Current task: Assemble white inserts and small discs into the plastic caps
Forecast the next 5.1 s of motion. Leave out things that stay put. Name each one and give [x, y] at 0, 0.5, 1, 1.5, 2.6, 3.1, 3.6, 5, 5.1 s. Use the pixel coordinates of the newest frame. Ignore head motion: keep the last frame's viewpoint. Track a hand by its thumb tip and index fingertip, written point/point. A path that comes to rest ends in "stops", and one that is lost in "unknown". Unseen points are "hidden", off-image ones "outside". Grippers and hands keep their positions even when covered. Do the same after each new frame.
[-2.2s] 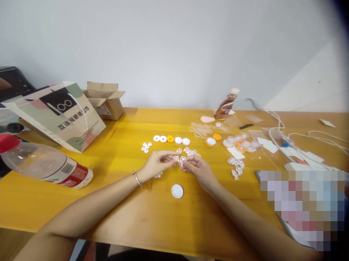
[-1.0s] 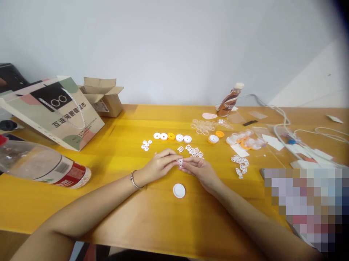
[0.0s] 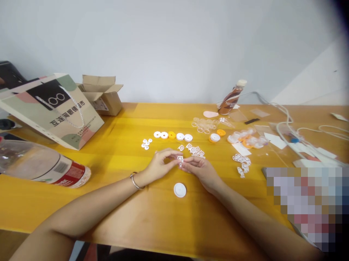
white and orange round cap: [180, 190] [180, 190] [180, 190] [180, 190] [180, 190] [180, 190] [180, 190] [182, 170] [182, 170]
white patterned insert: [181, 159] [181, 161] [191, 154] [190, 153] [184, 160] [183, 159] [184, 156] [180, 163] [181, 163]
white patterned insert: [181, 148] [181, 148] [180, 149] [179, 149] [183, 159] [183, 158] [183, 156] hidden hidden
left hand: [180, 161]/[183, 155] [180, 161]/[182, 158] [179, 158]/[187, 148] [175, 153]/[181, 149] [182, 160]/[188, 156] [181, 159]/[188, 154] [183, 160]/[183, 153] [182, 163]/[181, 162] [181, 164]/[181, 163]
right hand: [183, 165]/[183, 163] [185, 163]/[185, 165] [191, 157]/[192, 153] [191, 156]/[190, 149] [188, 159]/[183, 156] [188, 159]/[184, 155] [186, 162]/[183, 155] [182, 175]/[183, 170] [182, 174]/[183, 170]

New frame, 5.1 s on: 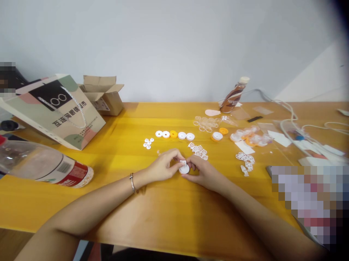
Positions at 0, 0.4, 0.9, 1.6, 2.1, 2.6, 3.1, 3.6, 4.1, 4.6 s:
white and orange round cap: [184, 169] [185, 169] [184, 170] [185, 164] [187, 161] [183, 164] [183, 164] [183, 167] [183, 170] [184, 171]
clear plastic lid: hidden hidden hidden [199, 121] [193, 119] [176, 154] [180, 158] [181, 161] stops
left hand: [184, 163]/[183, 162] [184, 167]/[186, 166] [184, 167]/[186, 168] [195, 125]/[199, 114] [194, 118]/[194, 112] [178, 159]/[177, 150] [179, 165]/[179, 154] [179, 164]/[180, 157] stops
right hand: [185, 173]/[185, 169] [185, 173]/[185, 168] [184, 174]/[184, 168] [187, 172]/[184, 161] [187, 166]/[186, 157] [183, 169]/[179, 161] [183, 171]/[178, 161] [183, 174]/[179, 171] [182, 175]/[178, 171] [186, 173]/[184, 177]

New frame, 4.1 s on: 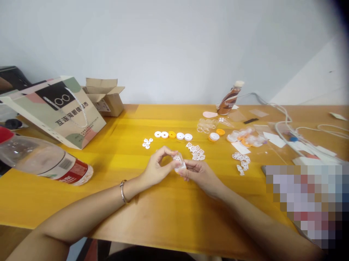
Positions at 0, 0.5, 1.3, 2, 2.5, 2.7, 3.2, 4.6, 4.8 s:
clear plastic lid: [178, 159] [179, 159] [179, 159] [178, 158] [178, 162] [178, 159] [177, 158] [179, 164] [182, 165]
left hand: [178, 162]/[175, 157] [176, 162]/[176, 155] [177, 167]/[178, 156] [175, 158]/[178, 149] [174, 160]/[182, 157] [174, 160]/[183, 149] [174, 161]/[182, 153] [178, 164]/[180, 162] [183, 169]/[184, 160]
right hand: [179, 171]/[175, 169] [183, 169]/[180, 174] [181, 171]/[178, 172] [180, 169]/[174, 164] [181, 169]/[177, 169] [183, 169]/[179, 172] [182, 169]/[178, 170] [181, 172]/[175, 168] [181, 172]/[177, 166]

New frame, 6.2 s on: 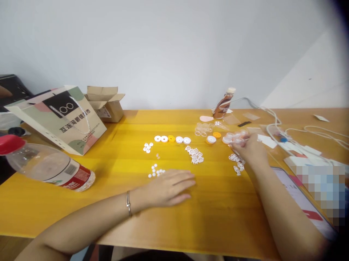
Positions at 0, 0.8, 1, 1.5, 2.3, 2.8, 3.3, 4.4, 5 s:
small white ring disc: [145, 149] [145, 149] [174, 166] [178, 172] hidden hidden hidden hidden hidden
large white disc with center hole: [158, 138] [158, 138] [158, 138] [158, 138] [178, 169] [179, 172] [177, 173] [177, 170] [179, 166]
tiny translucent pin: [158, 157] [158, 157] [158, 157] [158, 157] [158, 157] [158, 157] [158, 156] [157, 153] [175, 162]
left hand: [188, 198]/[197, 183] [148, 150]/[149, 151] [171, 166]/[172, 167] [166, 148]/[164, 145] [182, 176]/[183, 169] [159, 151]/[160, 152] [156, 155]/[157, 157] [156, 154]/[157, 156] [173, 165]/[175, 165]
right hand: [232, 144]/[243, 138] [217, 140]/[223, 138] [208, 145]/[211, 143] [205, 148]/[207, 147] [205, 147]/[207, 148] [204, 148]/[205, 150] [180, 182]/[179, 173] [180, 175]/[177, 171] [180, 170]/[175, 164]

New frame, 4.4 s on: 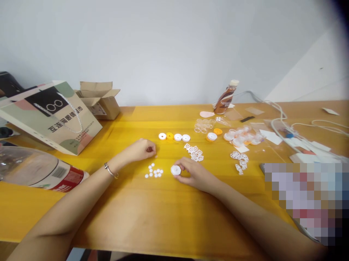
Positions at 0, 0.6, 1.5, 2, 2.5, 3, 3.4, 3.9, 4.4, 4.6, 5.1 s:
large white disc with center hole: [176, 170] [177, 166] [177, 166] [178, 164] [178, 164] [178, 164] [178, 164] [176, 164] [178, 159] stops
tiny translucent pin: [155, 152] [173, 161] [175, 163] [176, 162] [177, 160] [177, 160] hidden hidden hidden hidden hidden
left hand: [154, 153]/[154, 155] [171, 165]/[173, 165] [175, 167]/[174, 166] [172, 168]/[175, 167] [171, 168]/[179, 164] [171, 170]/[179, 165] [172, 171]/[175, 169] [176, 163]/[176, 164] [176, 159]/[178, 157] [162, 163]/[167, 163] [150, 170]/[151, 167]
right hand: [178, 175]/[176, 171] [179, 170]/[174, 164] [178, 170]/[176, 162] [179, 168]/[178, 163] [179, 168]/[178, 163] [179, 168]/[176, 166] [179, 168]/[175, 168] [178, 168]/[175, 167] [177, 164]/[181, 159] [178, 163]/[182, 159] [177, 166]/[179, 160]

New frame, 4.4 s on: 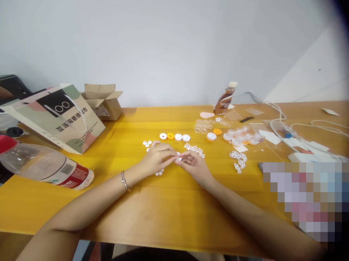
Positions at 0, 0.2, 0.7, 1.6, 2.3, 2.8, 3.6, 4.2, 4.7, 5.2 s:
tiny white disc: hidden hidden [154, 163] [155, 164] [157, 162] [173, 162] [173, 161] [174, 161] hidden hidden
left hand: [176, 158]/[178, 156] [163, 161]/[167, 161] [151, 168]/[152, 166] [154, 164]/[156, 165] [156, 163]/[158, 165] [169, 169]/[175, 167] [167, 170]/[175, 167] [167, 168]/[173, 165] [159, 170]/[160, 169] [159, 168]/[160, 168]
right hand: [177, 162]/[180, 158] [178, 161]/[181, 158] [177, 164]/[179, 159] [177, 165]/[175, 157] [176, 166]/[175, 156] [176, 169]/[173, 160] [177, 168]/[174, 158] [177, 167]/[176, 158] [180, 164]/[179, 157] [180, 164]/[179, 157]

